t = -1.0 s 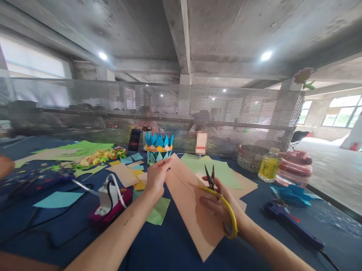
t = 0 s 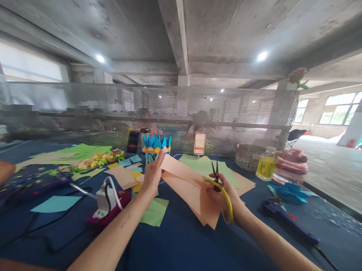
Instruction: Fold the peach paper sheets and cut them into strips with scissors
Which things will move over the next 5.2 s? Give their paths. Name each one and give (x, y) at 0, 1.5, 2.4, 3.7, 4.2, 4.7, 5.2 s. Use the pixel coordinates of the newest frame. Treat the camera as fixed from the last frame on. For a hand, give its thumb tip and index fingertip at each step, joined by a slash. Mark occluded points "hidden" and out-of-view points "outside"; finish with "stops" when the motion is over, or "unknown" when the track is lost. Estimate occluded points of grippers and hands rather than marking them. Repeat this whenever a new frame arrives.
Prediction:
yellow-handled scissors: (219, 188) (220, 188) (230, 182) (225, 182) (221, 186) (218, 191) (217, 191)
folded peach paper sheet: (193, 194) (194, 193) (197, 174) (204, 184) (193, 177) (193, 178) (190, 175)
peach paper strip: (183, 172) (140, 178) stops
left hand: (162, 152)/(169, 161) (151, 173)/(149, 173) (194, 178)/(193, 177) (195, 176)/(197, 179) (187, 173)/(187, 175) (187, 173)/(187, 174) (183, 172)/(187, 172)
right hand: (208, 188)/(210, 177) (209, 186)/(212, 176) (215, 175)/(221, 170) (212, 177)/(212, 172) (208, 180)/(208, 175) (204, 187)/(205, 179) (203, 187)/(205, 181)

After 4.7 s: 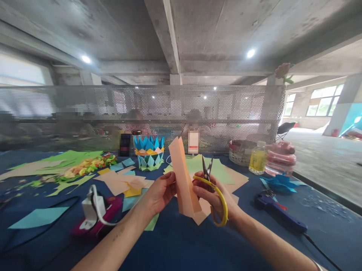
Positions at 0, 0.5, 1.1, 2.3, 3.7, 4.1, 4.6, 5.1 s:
yellow-handled scissors: (210, 188) (209, 188) (197, 208) (198, 201) (199, 199) (199, 199) (200, 198) (203, 195)
folded peach paper sheet: (185, 177) (182, 175) (166, 165) (173, 160) (172, 164) (171, 164) (174, 165) (178, 167)
left hand: (179, 173)/(180, 173) (176, 172)/(179, 171) (160, 168)/(160, 166) (185, 180)/(185, 171) (185, 178)/(184, 172) (185, 179)/(184, 173) (188, 182)/(188, 175) (190, 187)/(193, 178)
right hand: (196, 186)/(198, 177) (195, 186)/(197, 179) (191, 198)/(183, 212) (193, 190)/(185, 204) (195, 188)/(188, 199) (197, 186)/(190, 197) (199, 184)/(188, 189) (199, 183)/(189, 190)

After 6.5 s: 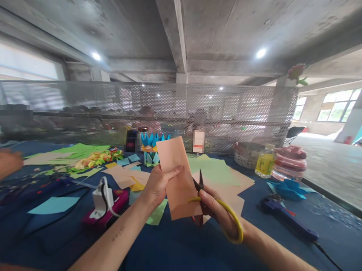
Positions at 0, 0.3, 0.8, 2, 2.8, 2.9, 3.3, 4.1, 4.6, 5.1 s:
yellow-handled scissors: (206, 201) (208, 200) (208, 199) (211, 193) (208, 202) (208, 202) (209, 200) (212, 197) (209, 198) (207, 201)
folded peach paper sheet: (179, 178) (183, 184) (186, 188) (189, 195) (185, 209) (186, 209) (186, 208) (187, 207) (189, 213) (187, 217)
left hand: (184, 166)/(181, 162) (190, 171)/(187, 167) (193, 175)/(191, 170) (199, 182)/(197, 176) (191, 172)/(189, 170) (191, 171)/(189, 169) (189, 170)/(188, 168) (191, 170)/(191, 169) (192, 173)/(191, 172) (188, 173)/(187, 173)
right hand: (199, 191)/(188, 194) (200, 190)/(188, 184) (202, 188)/(190, 184) (206, 183)/(196, 178) (195, 198)/(190, 182) (197, 194)/(190, 180) (201, 191)/(191, 182) (203, 187)/(192, 177) (194, 199)/(193, 187) (192, 204)/(193, 197)

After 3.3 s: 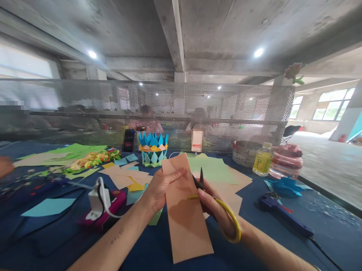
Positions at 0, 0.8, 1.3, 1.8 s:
folded peach paper sheet: (184, 207) (185, 207) (187, 212) (185, 216)
right hand: (199, 190)/(189, 181) (201, 186)/(190, 176) (191, 199)/(191, 187) (189, 204)/(191, 197)

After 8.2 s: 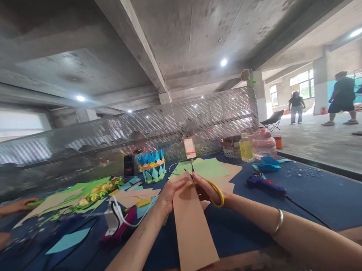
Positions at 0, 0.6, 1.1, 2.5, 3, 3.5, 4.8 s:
right hand: (193, 172)/(185, 183) (193, 171)/(185, 185) (194, 172)/(184, 183) (193, 173)/(183, 184) (192, 174)/(185, 184) (191, 175)/(188, 190) (192, 174)/(200, 200)

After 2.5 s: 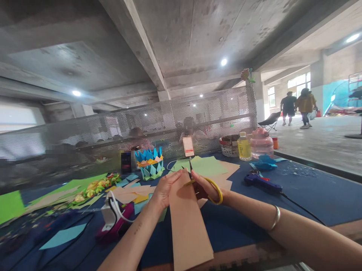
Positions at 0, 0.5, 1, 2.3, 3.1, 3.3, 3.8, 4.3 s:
folded peach paper sheet: (188, 217) (187, 217) (187, 217) (191, 215) (193, 217) (193, 217) (192, 214) (187, 207)
right hand: (192, 169)/(182, 180) (192, 170)/(184, 180) (190, 171)/(187, 186) (192, 170)/(198, 196) (190, 171)/(197, 197) (191, 171)/(198, 196) (192, 168)/(197, 187) (186, 178)/(191, 179)

